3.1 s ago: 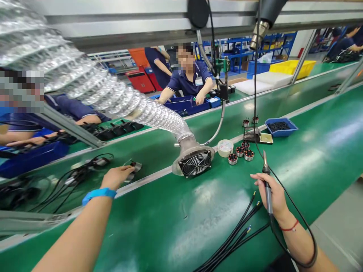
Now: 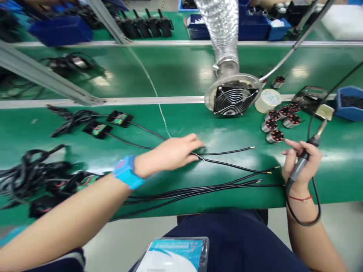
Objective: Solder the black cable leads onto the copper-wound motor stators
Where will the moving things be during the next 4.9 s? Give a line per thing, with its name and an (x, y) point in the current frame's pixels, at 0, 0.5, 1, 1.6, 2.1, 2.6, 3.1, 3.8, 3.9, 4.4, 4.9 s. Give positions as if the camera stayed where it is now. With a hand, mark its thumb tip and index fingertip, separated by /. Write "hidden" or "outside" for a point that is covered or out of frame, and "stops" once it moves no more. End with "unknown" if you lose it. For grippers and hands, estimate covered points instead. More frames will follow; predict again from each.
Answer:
soldering iron: (302, 160) (292, 148) (262, 151) (269, 149) (266, 147) (274, 144) (262, 142) (254, 149) (255, 147) (273, 152) (268, 149)
copper-wound motor stator: (275, 137) (275, 137) (253, 145) (244, 146) (244, 146) (243, 150) stops
pair of copper-wound motor stators: hidden hidden hidden hidden hidden hidden (214, 79) (214, 79) (214, 79) (203, 78) (203, 81)
thin silver solder wire: (154, 91) (157, 94) (153, 109) (167, 89) (166, 92) (160, 92) (155, 93) (173, 91) (169, 87) (123, 54) (123, 54)
left hand: (194, 154)/(198, 146) (206, 150)/(205, 151) (219, 152)/(214, 160) (242, 146)/(235, 153) (239, 149)/(234, 155) (234, 152)/(229, 155) (232, 152)/(229, 156) (240, 149)/(236, 154) (238, 146)/(234, 151) (198, 88)/(197, 86) (203, 91)/(200, 86)
right hand: (289, 151)/(299, 144) (282, 147)/(281, 138) (254, 151)/(252, 141) (258, 145)/(261, 135) (252, 144)/(256, 133) (254, 145)/(260, 131) (245, 143)/(248, 130) (238, 155)/(244, 139) (239, 155)/(245, 138) (259, 147)/(267, 135) (258, 146)/(260, 137)

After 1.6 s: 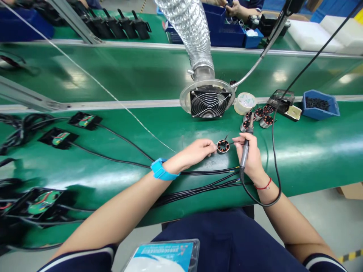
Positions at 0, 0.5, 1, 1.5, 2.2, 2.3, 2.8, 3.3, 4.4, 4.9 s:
soldering iron: (246, 149) (243, 147) (248, 144) (238, 142) (232, 149) (233, 147) (249, 151) (246, 149) (247, 151) (253, 138)
pair of copper-wound motor stators: hidden hidden hidden (179, 84) (179, 84) (179, 84) (180, 81) (181, 83) (166, 86) (154, 87)
thin silver solder wire: (111, 95) (113, 98) (109, 98) (105, 99) (122, 97) (117, 94) (78, 56) stops
left hand: (220, 147)/(214, 154) (218, 150)/(214, 156) (213, 153)/(209, 157) (212, 154)/(209, 158) (219, 150)/(215, 156) (216, 148)/(214, 152) (177, 91)/(177, 89) (184, 94)/(180, 89) (179, 94)/(172, 90) (172, 89)/(167, 87)
right hand: (236, 145)/(238, 135) (230, 145)/(233, 134) (231, 145)/(237, 132) (222, 144)/(226, 132) (217, 156)/(223, 140) (218, 156)/(224, 139) (237, 147)/(244, 135) (237, 146)/(239, 137) (238, 147)/(239, 137) (239, 143)/(244, 136)

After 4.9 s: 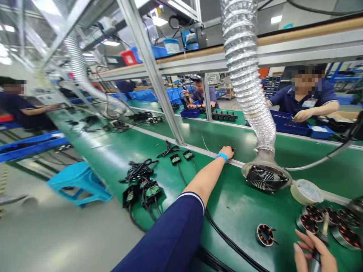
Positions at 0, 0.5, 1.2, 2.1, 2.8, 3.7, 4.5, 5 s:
soldering iron: (319, 249) (328, 267) outside outside outside outside hidden hidden
pair of copper-wound motor stators: (228, 151) (236, 175) (318, 233) (314, 231) (314, 231) (314, 231) hidden hidden
thin silver solder wire: (203, 140) (203, 140) (238, 145) (219, 183) stops
left hand: (237, 153)/(233, 150) (233, 177)/(233, 178) (302, 238)/(303, 237) (245, 253)/(245, 251) (248, 250)/(244, 249) (270, 248)/(257, 256) (274, 257)/(263, 257) (289, 265)/(280, 262)
right hand: (292, 241)/(301, 234) (299, 256)/(308, 243) outside (303, 257)/(305, 242) (280, 259)/(295, 244) (280, 259)/(299, 243) unknown

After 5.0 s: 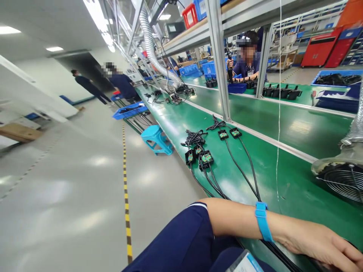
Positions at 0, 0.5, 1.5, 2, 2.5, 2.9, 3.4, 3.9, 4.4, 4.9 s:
soldering iron: hidden outside outside outside outside outside (358, 250) outside outside outside
copper-wound motor stator: (344, 250) (344, 250) (344, 250) (344, 250) (344, 250) (344, 250) (332, 242) (344, 249) (339, 244) (344, 249)
black cable with circuit box: (235, 133) (260, 142) (273, 162) (273, 163) (271, 162) (270, 171) (266, 175) (267, 171) (267, 170) (263, 155)
left hand: outside outside/(337, 265) (320, 230)/(318, 233) (322, 230)/(320, 232) (322, 231)/(319, 232) (322, 231)/(322, 233) (322, 230)/(321, 230) (329, 231)/(322, 224) (335, 236)/(326, 234) (320, 225)/(323, 230)

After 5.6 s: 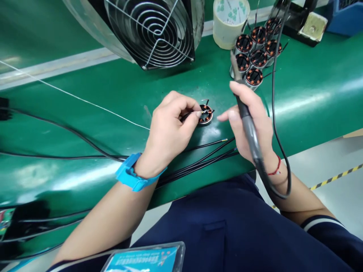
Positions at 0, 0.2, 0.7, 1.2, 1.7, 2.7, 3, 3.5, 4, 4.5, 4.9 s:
soldering iron: (247, 121) (253, 142) (252, 154) (252, 153) (248, 129) (245, 111) (247, 107) (242, 106) (243, 107) (259, 106) (267, 102)
black cable with circuit box: (5, 110) (63, 127) (72, 131) (73, 131) (71, 130) outside stops
pair of copper-wound motor stators: hidden hidden hidden hidden hidden outside (103, 14) (101, 21) (90, 22) (72, 47) (197, 88)
left hand: (196, 113)/(201, 116) (197, 113)/(201, 117) (199, 110)/(199, 117) (197, 111)/(200, 117) (199, 110)/(199, 114) (101, 58)/(104, 59) (115, 26)/(100, 14) (124, 41)/(111, 32) (123, 29)/(109, 24) (85, 53)/(91, 57) (198, 97)/(203, 99)
right hand: (226, 114)/(222, 89) (234, 138)/(238, 123) (231, 146)/(231, 139) (226, 147)/(226, 136) (227, 121)/(222, 98) (223, 104)/(225, 81) (230, 101)/(229, 84) (230, 102)/(225, 88) (231, 102)/(225, 86) (245, 94)/(239, 73) (251, 88)/(247, 64)

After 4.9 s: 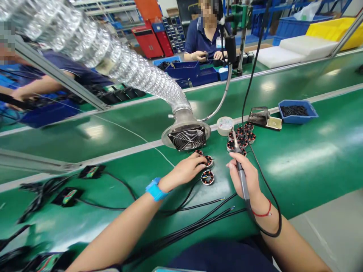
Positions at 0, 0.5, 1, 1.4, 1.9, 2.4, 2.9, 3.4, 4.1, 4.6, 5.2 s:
soldering iron: (241, 172) (243, 167) (223, 172) (222, 172) (223, 169) (217, 174) (215, 169) (215, 170) (221, 172) (232, 178) (235, 198)
pair of copper-wound motor stators: (205, 158) (225, 151) stops
left hand: (205, 163)/(209, 163) (211, 161)/(220, 154) (202, 172)/(202, 171) (201, 176)/(200, 179) (202, 178)/(201, 179) (203, 178)/(200, 178) (196, 170)/(195, 174) (201, 173)/(199, 177) stops
right hand: (232, 164)/(227, 154) (233, 161)/(230, 151) (214, 173)/(209, 162) (211, 174)/(208, 160) (214, 170)/(210, 158) (207, 175)/(199, 163) (206, 175)/(200, 160) (206, 175)/(200, 162) (209, 174)/(208, 156) (219, 171)/(217, 158) (222, 193)/(219, 185)

